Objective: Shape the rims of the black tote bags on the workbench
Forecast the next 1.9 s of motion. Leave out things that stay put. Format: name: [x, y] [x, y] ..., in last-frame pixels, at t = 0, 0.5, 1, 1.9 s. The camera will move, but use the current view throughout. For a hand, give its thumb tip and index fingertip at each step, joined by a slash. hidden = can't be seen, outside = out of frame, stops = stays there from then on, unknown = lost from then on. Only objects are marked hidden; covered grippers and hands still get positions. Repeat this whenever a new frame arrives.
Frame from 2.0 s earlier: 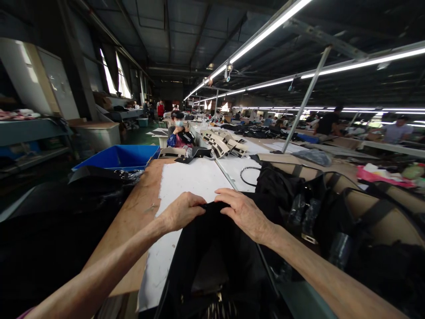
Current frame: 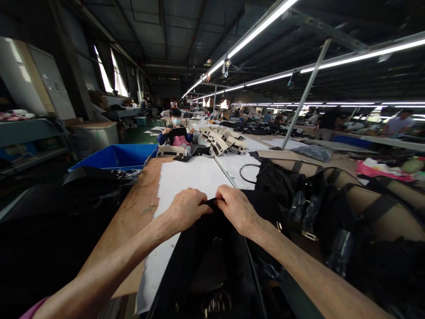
black tote bag: [211, 259] [220, 256] [217, 257] [242, 281]
right hand: [221, 202]/[219, 202] [225, 203]/[221, 205] [219, 204]/[216, 208] [259, 239]/[267, 241]

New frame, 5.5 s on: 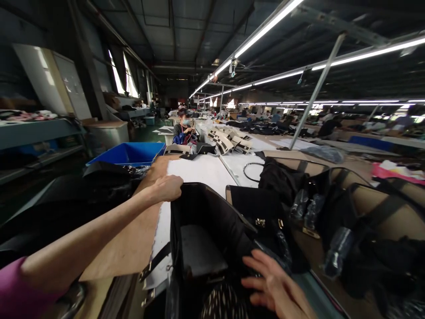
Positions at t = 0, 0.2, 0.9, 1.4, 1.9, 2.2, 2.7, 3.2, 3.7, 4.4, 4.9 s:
black tote bag: [211, 246] [211, 246] [215, 241] [218, 244] [223, 242] [223, 242] [220, 240] [221, 240] [219, 241] [217, 237] [211, 235]
left hand: [177, 191]/[179, 190] [177, 191]/[182, 189] [204, 195]/[209, 195] [205, 216]/[204, 218] [208, 194]/[205, 199] [208, 193]/[206, 198] [208, 192]/[207, 196] [207, 192]/[207, 196] [208, 194]/[206, 199] [207, 192]/[207, 196] [197, 201]/[197, 180]
right hand: [270, 266]/[254, 254] [249, 251]/[256, 235] [243, 226]/[246, 218] [248, 218]/[250, 209] [247, 218]/[248, 206] [247, 213]/[246, 206] [248, 209]/[244, 208] [236, 217]/[246, 200] [240, 208]/[240, 210] [237, 203]/[240, 211] [224, 196]/[227, 203]

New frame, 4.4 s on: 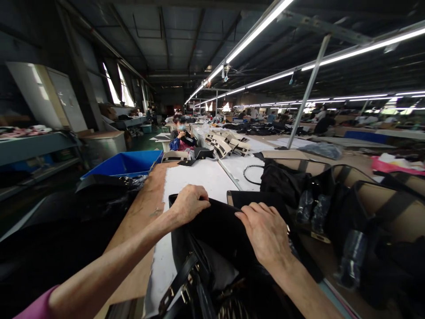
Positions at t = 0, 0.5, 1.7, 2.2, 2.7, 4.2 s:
black tote bag: [220, 253] [214, 251] [211, 250] [211, 254] [218, 257] [216, 254]
left hand: [207, 202]/[207, 207] [197, 213]/[196, 190] [194, 200]/[197, 204] stops
right hand: [240, 212]/[244, 221] [225, 205]/[229, 212] [210, 202]/[213, 208] [211, 204]/[213, 210] [259, 226]/[256, 222] [251, 224]/[248, 232]

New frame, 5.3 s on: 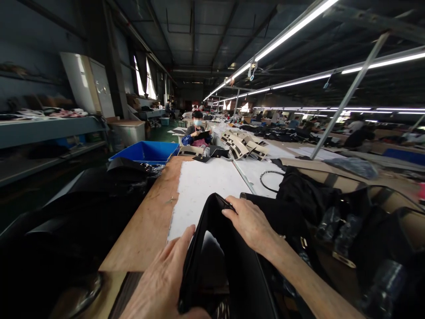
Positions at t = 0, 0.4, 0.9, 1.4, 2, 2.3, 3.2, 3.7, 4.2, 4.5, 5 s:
black tote bag: [227, 261] [226, 250] [215, 246] [208, 246] [207, 249] [206, 249] [211, 249] [212, 248] [215, 247] [220, 248] [228, 254]
left hand: [193, 307]/[194, 229] [175, 217]/[188, 207] [185, 219]/[194, 210] [185, 222]/[194, 211] [182, 213]/[189, 213] [180, 215]/[187, 213] [184, 214]/[189, 217] [184, 214]/[189, 220] [211, 207]/[211, 212] [211, 207]/[210, 214] [209, 214]/[206, 220]
right hand: [227, 211]/[227, 211] [258, 218]/[249, 210] [240, 219]/[225, 199] [215, 211]/[211, 215] [211, 218]/[211, 229] [209, 214]/[211, 222] [214, 209]/[214, 216] [214, 208]/[215, 214] [222, 205]/[221, 206] [246, 223]/[241, 205] [251, 219]/[240, 220]

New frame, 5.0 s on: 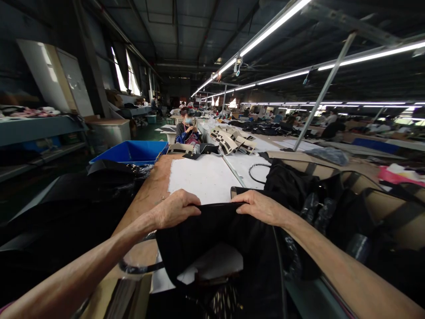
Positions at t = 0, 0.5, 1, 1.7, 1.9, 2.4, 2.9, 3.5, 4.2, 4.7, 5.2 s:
black tote bag: [220, 248] [221, 247] [221, 247] [221, 248] [222, 250] [232, 248] [228, 251] [230, 245] [235, 248] stops
left hand: [200, 211]/[198, 217] [200, 204]/[205, 208] [225, 204]/[228, 208] [232, 205]/[227, 210] [231, 203]/[225, 209] [189, 191]/[181, 201] [199, 195]/[200, 188] [249, 208]/[253, 213] [253, 211]/[251, 218] [251, 211]/[255, 217] [251, 213]/[258, 217]
right hand: [241, 212]/[231, 213] [239, 213]/[232, 217] [237, 211]/[234, 214] [237, 203]/[236, 211] [239, 212]/[235, 210] [264, 222]/[264, 218] [263, 229]/[264, 235] [260, 224]/[262, 231] [263, 226]/[264, 232] [263, 225]/[264, 233] [264, 222]/[260, 226]

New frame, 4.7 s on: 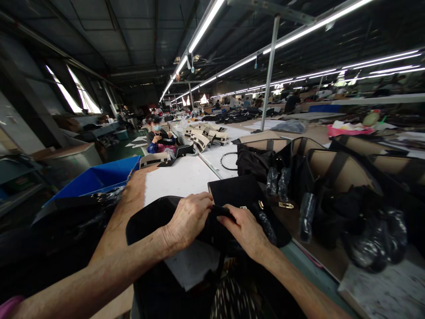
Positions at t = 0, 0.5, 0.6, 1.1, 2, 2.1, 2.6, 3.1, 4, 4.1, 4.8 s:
black tote bag: [196, 253] [198, 253] [198, 252] [202, 251] [203, 250] [202, 249] [203, 245] [203, 246] [198, 246] stops
left hand: [207, 207]/[212, 212] [208, 209]/[216, 210] [209, 207]/[218, 207] [215, 206]/[220, 210] [216, 205]/[219, 209] [216, 204]/[220, 209] [215, 202]/[221, 206] [214, 202]/[220, 205] [205, 208]/[209, 199] [203, 206]/[207, 203] [210, 204]/[213, 203]
right hand: [222, 217]/[225, 224] [223, 214]/[222, 218] [224, 212]/[222, 217] [225, 213]/[223, 216] [225, 211]/[222, 210] [223, 211]/[222, 202] [226, 205]/[218, 200] [225, 202]/[217, 200] [221, 206]/[217, 198] [220, 210]/[216, 200] [224, 205]/[218, 202]

